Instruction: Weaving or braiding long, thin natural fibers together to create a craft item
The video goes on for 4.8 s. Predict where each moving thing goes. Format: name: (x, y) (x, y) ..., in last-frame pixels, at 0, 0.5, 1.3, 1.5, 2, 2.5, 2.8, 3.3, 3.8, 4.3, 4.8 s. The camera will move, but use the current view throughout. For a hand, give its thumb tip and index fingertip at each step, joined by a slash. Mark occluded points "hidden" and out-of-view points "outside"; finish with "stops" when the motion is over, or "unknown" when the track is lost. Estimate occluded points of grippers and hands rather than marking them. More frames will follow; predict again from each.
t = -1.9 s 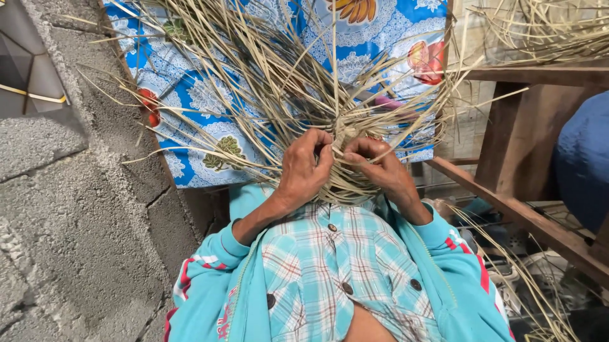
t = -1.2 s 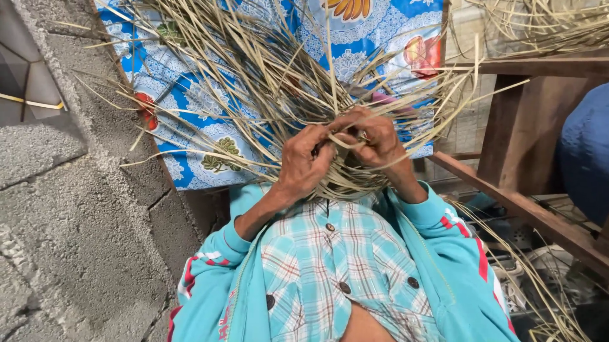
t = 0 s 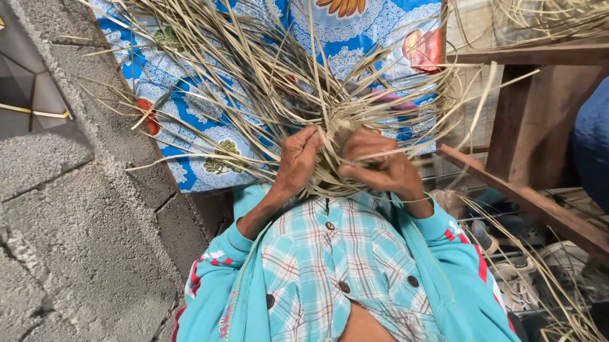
left hand: (318, 132)/(322, 149) (320, 133)/(326, 142) (330, 146)/(332, 150) (331, 143)/(330, 150) (332, 140)/(330, 153) (316, 132)/(320, 139) (322, 132)/(321, 145) (322, 134)/(327, 142) (325, 129)/(326, 140) (357, 163)/(350, 166) (310, 132)/(310, 138)
right hand: (344, 166)/(346, 169) (337, 154)/(348, 162) (354, 136)/(354, 135) (335, 139)/(336, 131) (340, 133)/(345, 136) (546, 137)/(586, 143) (359, 120)/(347, 119) (330, 141)/(336, 138) (334, 153)/(341, 149) (423, 173)/(420, 167) (383, 136)/(390, 111)

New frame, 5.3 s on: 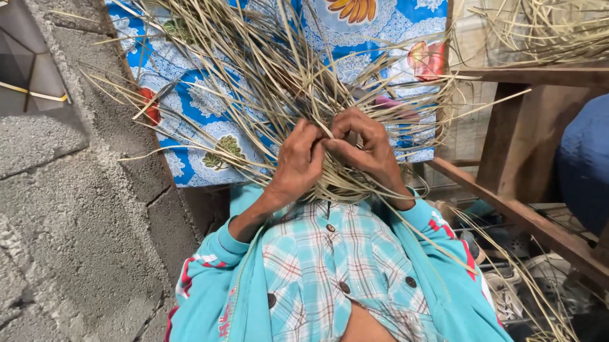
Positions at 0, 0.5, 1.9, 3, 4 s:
partly woven straw craft with long loose fiber ends: (337, 150) (342, 148) (341, 150) (349, 147) (343, 147)
left hand: (321, 140)/(324, 143) (325, 137)/(326, 142) (330, 139)/(333, 143) (338, 144)/(339, 145) (329, 136)/(331, 139)
right hand: (328, 142)/(332, 140) (360, 165)/(362, 166) (337, 143)/(338, 131) (353, 135)/(347, 140) (479, 160)/(466, 139)

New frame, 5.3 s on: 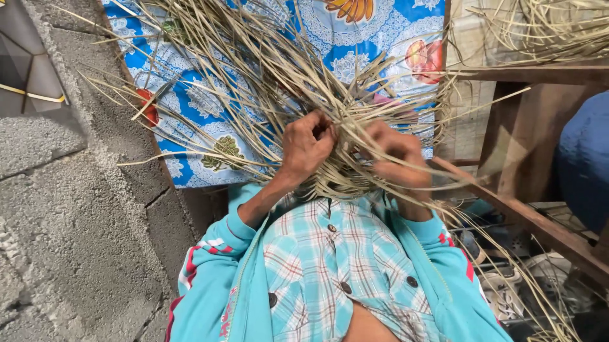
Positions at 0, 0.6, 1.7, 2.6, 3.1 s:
partly woven straw craft with long loose fiber ends: (344, 146) (347, 142) (334, 154) (337, 152) (341, 153)
left hand: (332, 126)/(331, 130) (331, 126)/(324, 127) (324, 139)/(329, 144) (331, 140)/(333, 144) (332, 145)/(332, 144)
right hand: (376, 170)/(377, 166) (400, 202)/(388, 157) (328, 141)/(330, 129) (346, 151)/(339, 148) (339, 145)/(339, 132)

